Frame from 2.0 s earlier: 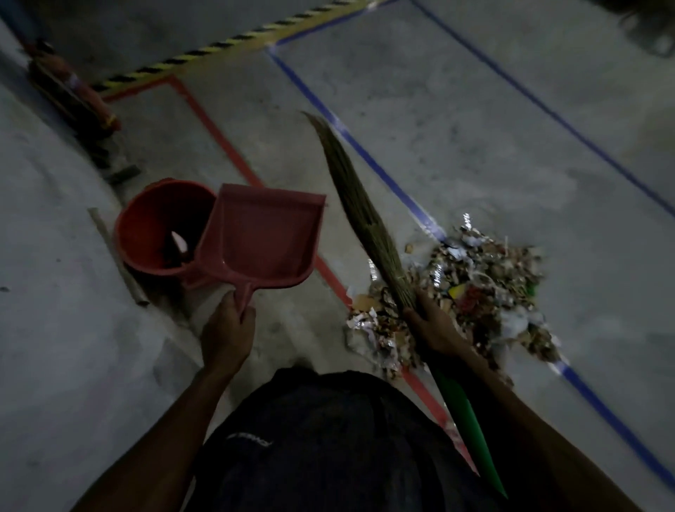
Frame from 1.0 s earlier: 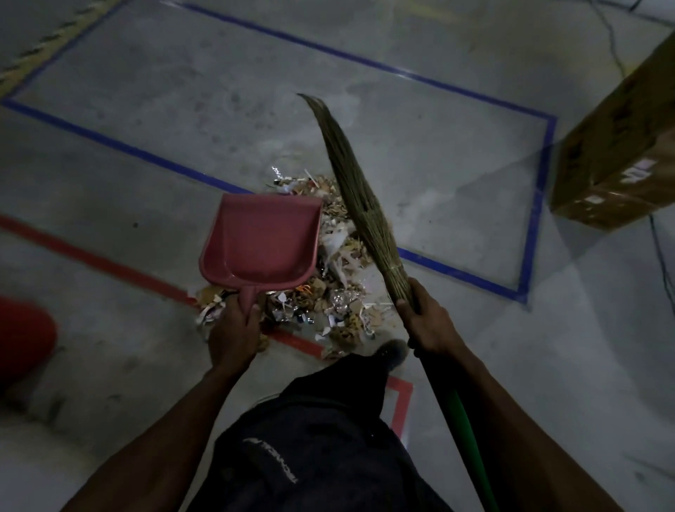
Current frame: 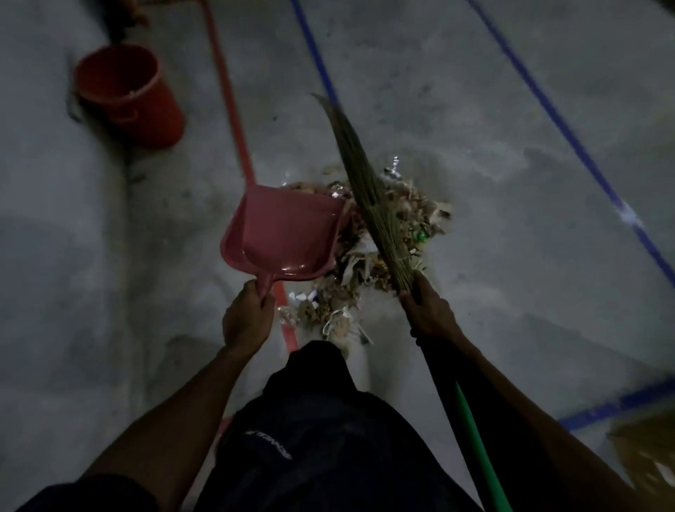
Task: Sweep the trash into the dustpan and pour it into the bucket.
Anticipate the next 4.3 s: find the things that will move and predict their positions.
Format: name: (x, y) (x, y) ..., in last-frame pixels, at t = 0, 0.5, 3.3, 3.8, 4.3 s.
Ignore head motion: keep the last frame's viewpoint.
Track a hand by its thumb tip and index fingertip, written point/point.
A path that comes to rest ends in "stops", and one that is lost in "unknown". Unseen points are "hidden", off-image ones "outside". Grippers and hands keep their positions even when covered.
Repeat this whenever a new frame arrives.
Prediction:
red plastic dustpan: (283, 234) (247, 347) (319, 302) stops
grass broom with green handle: (404, 280) (373, 350) hidden hidden (359, 297)
clump of trash with white plastic bag: (364, 248) (364, 248) hidden hidden (329, 285)
left hand: (270, 293)/(263, 294) (233, 411)/(222, 413) (310, 318)/(307, 312) unknown
right hand: (399, 291)/(412, 271) (372, 363)/(378, 333) unknown

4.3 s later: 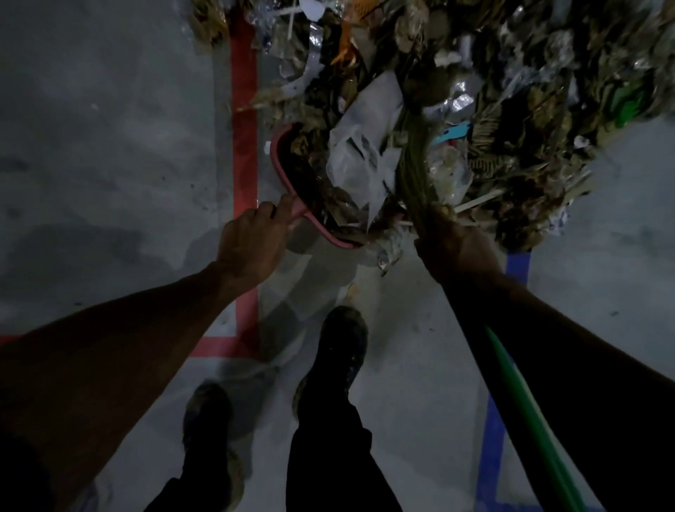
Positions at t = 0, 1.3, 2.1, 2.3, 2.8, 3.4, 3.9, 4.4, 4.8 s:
clump of trash with white plastic bag: (361, 153) hidden hidden hidden hidden hidden hidden outside outside

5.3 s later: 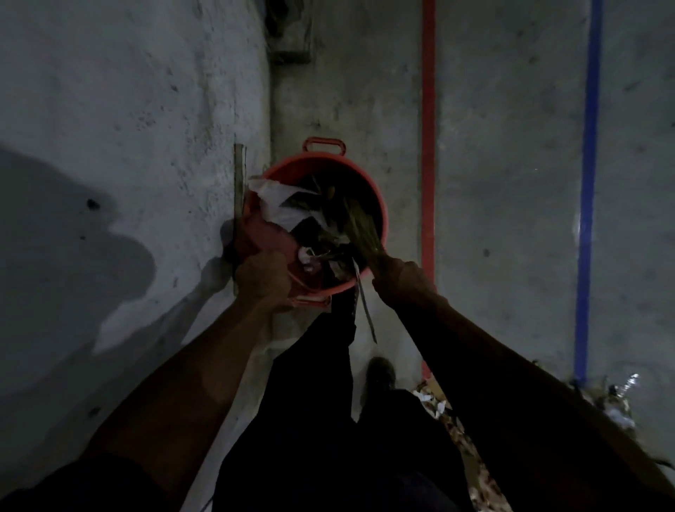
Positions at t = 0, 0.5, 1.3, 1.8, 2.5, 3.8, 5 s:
red plastic dustpan: (290, 278) (293, 338) outside outside outside outside outside
grass broom with green handle: (390, 297) (424, 379) outside outside outside outside outside
clump of trash with white plastic bag: (308, 222) (295, 219) stops

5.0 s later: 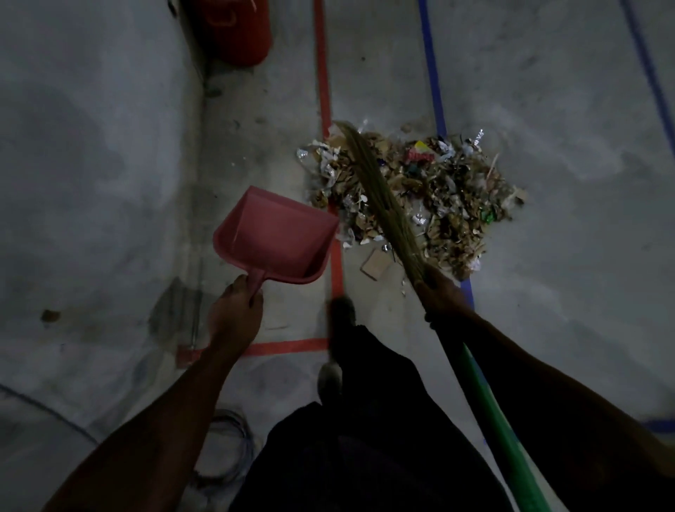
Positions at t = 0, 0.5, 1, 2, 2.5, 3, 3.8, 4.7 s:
red plastic dustpan: (276, 238) (247, 95) (264, 40) (290, 97) (305, 99) (312, 88) (301, 100) (307, 128)
grass broom with green handle: (416, 269) (353, 154) (318, 101) (328, 153) (363, 143) (331, 128) (314, 160) (360, 175)
clump of cardboard scraps and wrappers: (374, 190) (374, 190) (374, 190) (373, 159) (382, 151) (379, 144) stops
left hand: (258, 290)/(247, 287) (219, 131)/(215, 132) (237, 48)/(242, 49) (272, 98)/(272, 96) (284, 99)/(286, 98) (293, 91)/(292, 88) (283, 103)/(282, 100) (285, 134)/(286, 131)
right hand: (414, 278)/(421, 263) (350, 154)/(355, 152) (303, 102)/(318, 101) (324, 153)/(323, 161) (359, 140)/(355, 153) (327, 128)/(324, 131) (311, 160)/(310, 165) (357, 177)/(354, 183)

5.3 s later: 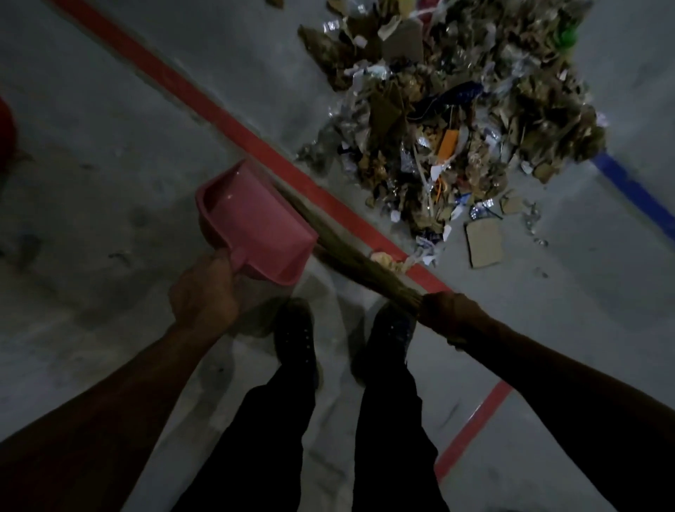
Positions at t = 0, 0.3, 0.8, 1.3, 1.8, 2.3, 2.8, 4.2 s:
red plastic dustpan: (256, 224) (263, 227) (284, 211) (309, 201) (343, 162) (356, 141) (355, 141) (379, 156)
grass broom with green handle: (409, 300) (436, 239) (470, 253) (457, 190) (487, 121) (454, 122) (484, 122) (489, 171)
clump of cardboard scraps and wrappers: (395, 116) (388, 121) (388, 105) (388, 105) (388, 105) (392, 102) (377, 108) (393, 132)
left hand: (237, 269)/(228, 257) (242, 274)/(234, 261) (254, 261)/(248, 247) (282, 241)/(275, 223) (319, 196)/(311, 185) (336, 173)/(332, 158) (328, 167)/(320, 154) (348, 171)/(334, 166)
right hand: (416, 313)/(424, 315) (441, 254)/(449, 261) (463, 272)/(470, 233) (445, 208)/(468, 164) (473, 131)/(500, 94) (449, 134)/(453, 118) (479, 137)/(487, 118) (480, 180)/(491, 154)

